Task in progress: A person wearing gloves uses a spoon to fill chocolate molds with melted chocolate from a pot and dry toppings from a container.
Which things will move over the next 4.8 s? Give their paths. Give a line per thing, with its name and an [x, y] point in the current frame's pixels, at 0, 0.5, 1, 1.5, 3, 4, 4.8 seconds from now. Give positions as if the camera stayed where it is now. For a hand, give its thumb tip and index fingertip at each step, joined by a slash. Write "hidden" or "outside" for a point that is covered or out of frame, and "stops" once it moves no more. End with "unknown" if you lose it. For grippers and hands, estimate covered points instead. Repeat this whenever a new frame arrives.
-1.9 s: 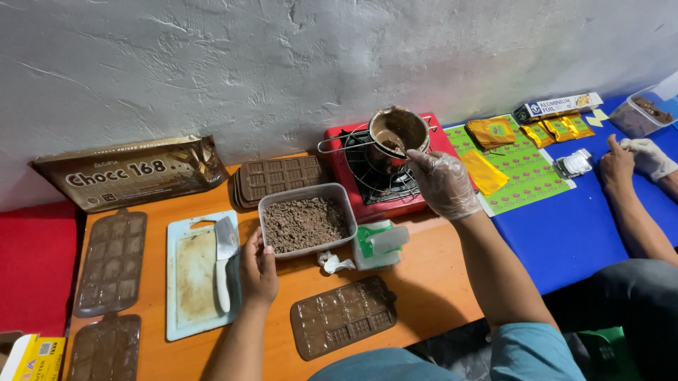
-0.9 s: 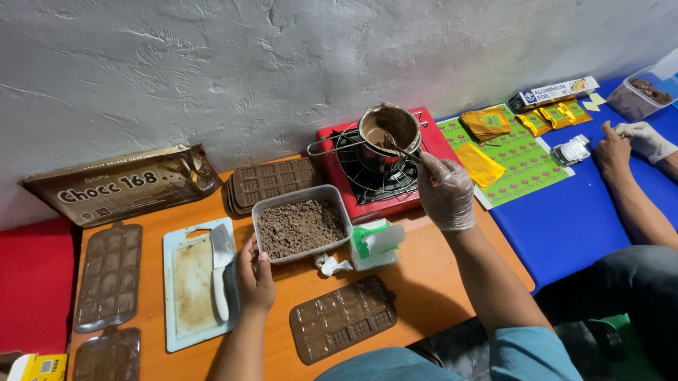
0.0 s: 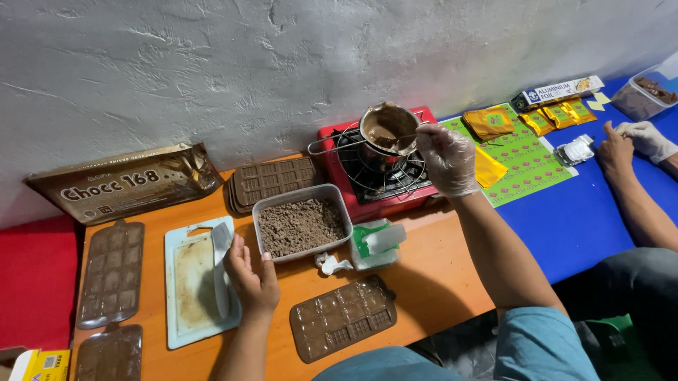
small steel melting pot with wire handle: [390, 130] [390, 130] [392, 129] [400, 112] [413, 110] [456, 227] [461, 231]
metal spoon: [403, 138] [400, 133] [405, 130] [414, 119] [424, 120] [489, 241] [494, 234]
left hand: [263, 256]/[236, 237] [323, 186]/[315, 155] [352, 150]/[342, 132] [358, 138]/[341, 124] [370, 142]/[350, 127] [409, 258]/[389, 235] [418, 265]/[397, 243]
right hand: [422, 135]/[417, 133] [420, 127]/[412, 120] [426, 129]/[418, 122] [438, 127]/[430, 119] [451, 128]/[444, 122] [517, 251]/[507, 248] [522, 243]/[510, 242]

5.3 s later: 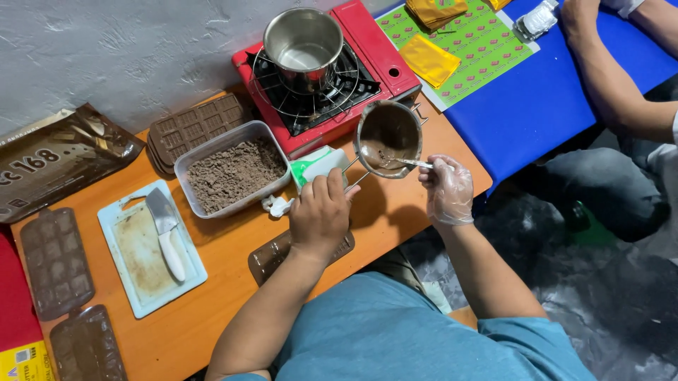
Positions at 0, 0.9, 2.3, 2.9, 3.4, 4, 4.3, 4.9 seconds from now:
small steel melting pot with wire handle: [389, 139] [379, 142] [368, 164] [373, 151] [370, 144] stops
metal spoon: [408, 162] [402, 165] [384, 179] [397, 173] [393, 173] [396, 168] [395, 170] [389, 169]
left hand: [360, 186]/[333, 173] [352, 189]/[324, 175] [321, 204]/[302, 179] [335, 195]/[313, 174] [336, 191]/[310, 172] stops
right hand: [436, 159]/[430, 158] [436, 166]/[423, 169] [414, 179]/[406, 182] [424, 167]/[421, 174] [430, 177]/[417, 172] [433, 179]/[424, 172] [430, 182]/[423, 175] [413, 191]/[408, 193]

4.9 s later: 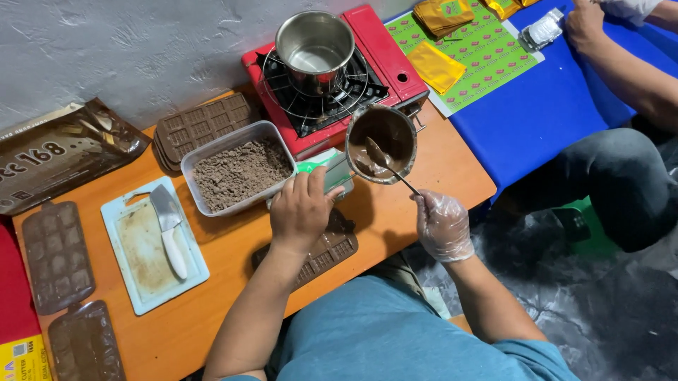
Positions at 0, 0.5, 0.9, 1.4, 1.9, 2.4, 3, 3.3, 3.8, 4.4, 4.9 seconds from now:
metal spoon: [395, 173] [399, 173] [401, 175] [407, 151] [407, 171] [397, 178] [397, 173] [398, 171] [400, 169] [400, 153] [403, 166]
right hand: [419, 194]/[414, 197] [423, 195]/[417, 197] [430, 189]/[424, 184] [446, 158]/[438, 155] [429, 174]/[429, 168] [418, 194]/[424, 202] [423, 193]/[421, 202] [424, 195]/[419, 199] [425, 191]/[420, 194] [430, 162]/[434, 164] [423, 165]/[433, 170]

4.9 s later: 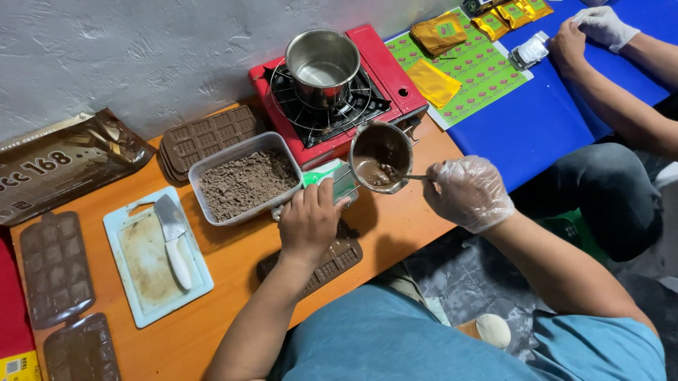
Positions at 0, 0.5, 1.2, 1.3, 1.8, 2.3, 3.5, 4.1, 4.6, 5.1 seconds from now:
metal spoon: [409, 177] [395, 177] [396, 172] [401, 168] [404, 166] [405, 182] [400, 172] [409, 162] [402, 183] [399, 168]
right hand: [428, 176]/[438, 181] [413, 188]/[416, 209] [424, 187]/[432, 204] [430, 187]/[436, 203] [429, 180]/[437, 185] [423, 187]/[435, 191] [430, 191]/[427, 207] [432, 172]/[439, 181] [418, 187]/[429, 198] [424, 171]/[432, 196]

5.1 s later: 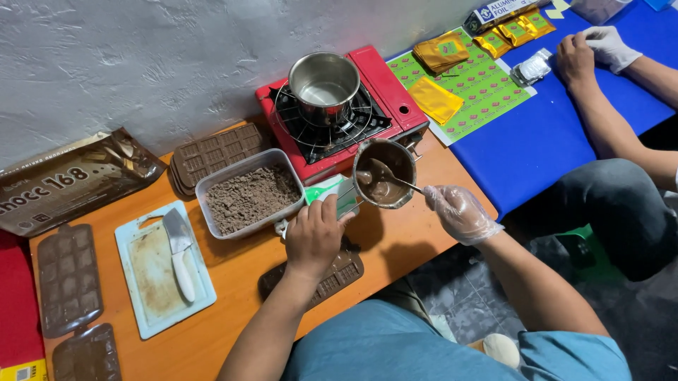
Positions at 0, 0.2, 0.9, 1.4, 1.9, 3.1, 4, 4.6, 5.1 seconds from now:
metal spoon: [402, 182] [404, 180] [413, 172] [394, 178] [404, 193] [408, 177] [410, 178] [388, 183] [383, 177]
right hand: [426, 186]/[435, 210] [430, 181]/[439, 208] [434, 171]/[446, 180] [415, 187]/[425, 200] [421, 196]/[426, 198] [424, 191]/[432, 202] [420, 191]/[431, 199] [412, 192]/[421, 201] [400, 190]/[394, 189]

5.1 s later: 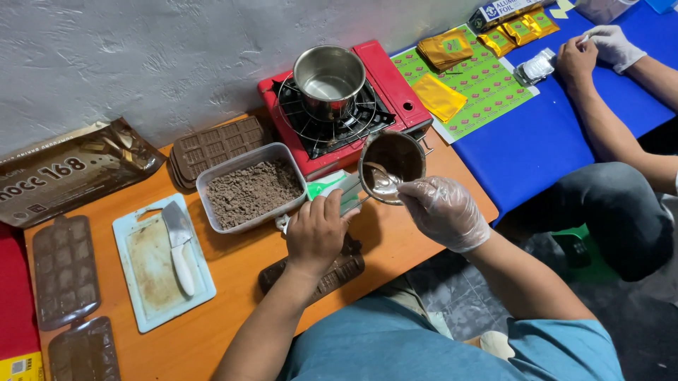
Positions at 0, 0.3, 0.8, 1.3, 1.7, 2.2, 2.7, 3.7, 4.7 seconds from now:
metal spoon: [387, 175] [407, 167] [405, 171] [417, 179] [403, 181] [420, 177] [414, 171] [406, 169] [393, 173]
right hand: [403, 188]/[398, 186] [416, 181]/[422, 187] [411, 181]/[401, 175] [433, 173]/[426, 176] [423, 183]/[419, 180] [433, 200]/[430, 190] [424, 186]/[416, 180] [416, 181]/[404, 177] [417, 179]/[406, 176]

